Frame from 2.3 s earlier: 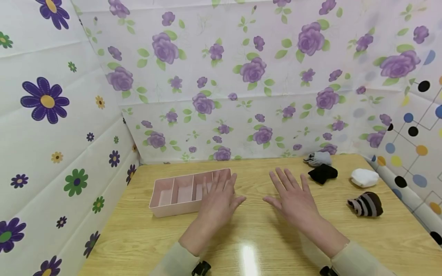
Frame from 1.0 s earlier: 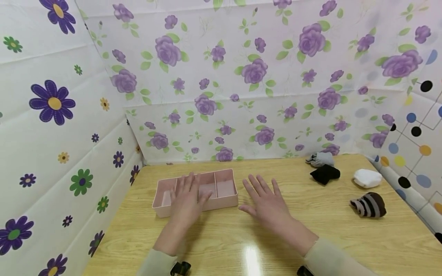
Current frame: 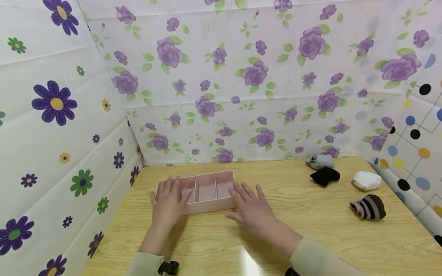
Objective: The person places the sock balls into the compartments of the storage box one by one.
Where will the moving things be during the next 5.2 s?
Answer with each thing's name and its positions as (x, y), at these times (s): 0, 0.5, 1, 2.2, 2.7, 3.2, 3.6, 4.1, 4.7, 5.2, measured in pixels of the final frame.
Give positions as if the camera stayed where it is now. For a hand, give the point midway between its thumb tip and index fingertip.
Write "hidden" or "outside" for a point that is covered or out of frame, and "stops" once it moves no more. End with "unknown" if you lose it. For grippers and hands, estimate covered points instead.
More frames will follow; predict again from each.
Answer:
pink four-compartment storage box: (196, 193) (196, 193) (198, 193) (215, 188) (224, 187) (233, 187) (239, 187) (243, 187) stops
left hand: (183, 182) (180, 183) (182, 183) (202, 177) unknown
right hand: (226, 199) (224, 202) (226, 202) (244, 200) unknown

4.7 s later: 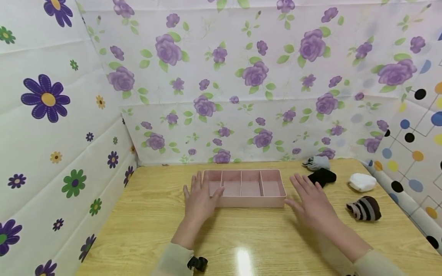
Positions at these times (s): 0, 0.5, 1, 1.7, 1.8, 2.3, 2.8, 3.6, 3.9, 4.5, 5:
gray sock ball: (318, 163) (318, 163) (318, 163) (318, 163) (318, 163) (315, 162) (312, 163) (304, 165) (301, 163) (292, 164) (280, 169)
right hand: (284, 186) (298, 172) (305, 162) (312, 158) (312, 158) (309, 161) (306, 162) (300, 163) (296, 160) (289, 161) (276, 168)

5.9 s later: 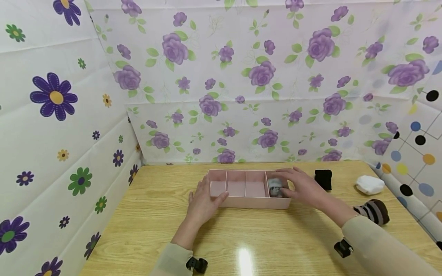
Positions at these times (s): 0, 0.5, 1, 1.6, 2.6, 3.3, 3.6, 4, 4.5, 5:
black sock ball: (323, 179) (323, 179) (323, 179) (323, 179) (322, 180) (319, 179) (315, 176) (310, 172) (298, 169) (280, 173)
right hand: (273, 180) (280, 174) (297, 168) (310, 170) (313, 176) (311, 176) (307, 173) (302, 169) (291, 167) (275, 171)

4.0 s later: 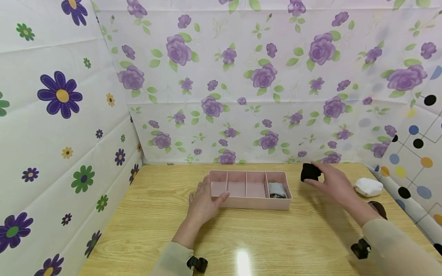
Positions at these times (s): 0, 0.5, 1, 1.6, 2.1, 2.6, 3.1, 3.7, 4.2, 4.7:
black sock ball: (311, 173) (299, 170) (281, 174) (262, 180) (257, 182) (256, 189) stops
right hand: (302, 170) (291, 168) (275, 171) (257, 177) (252, 179) (255, 179) (270, 178) (304, 184) (326, 190) (344, 197)

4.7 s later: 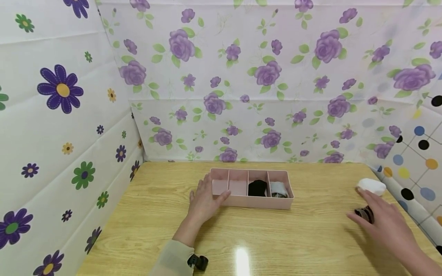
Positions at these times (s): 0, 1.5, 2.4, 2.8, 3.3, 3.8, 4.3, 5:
brown and gray striped sock ball: (368, 215) (374, 216) (371, 214) (367, 215) (364, 214) (351, 204) (324, 189) (291, 177)
right hand: (347, 198) (361, 208) (363, 208) (356, 206) (353, 207) (340, 197) (315, 185) (283, 174)

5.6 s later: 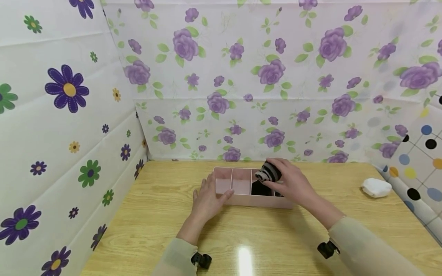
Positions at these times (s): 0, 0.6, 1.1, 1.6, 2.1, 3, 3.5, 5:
brown and gray striped sock ball: (269, 172) (252, 174) (245, 178) (242, 186) stops
right hand: (262, 170) (245, 172) (238, 174) (238, 175) (248, 172) (279, 175) (303, 174) (357, 171)

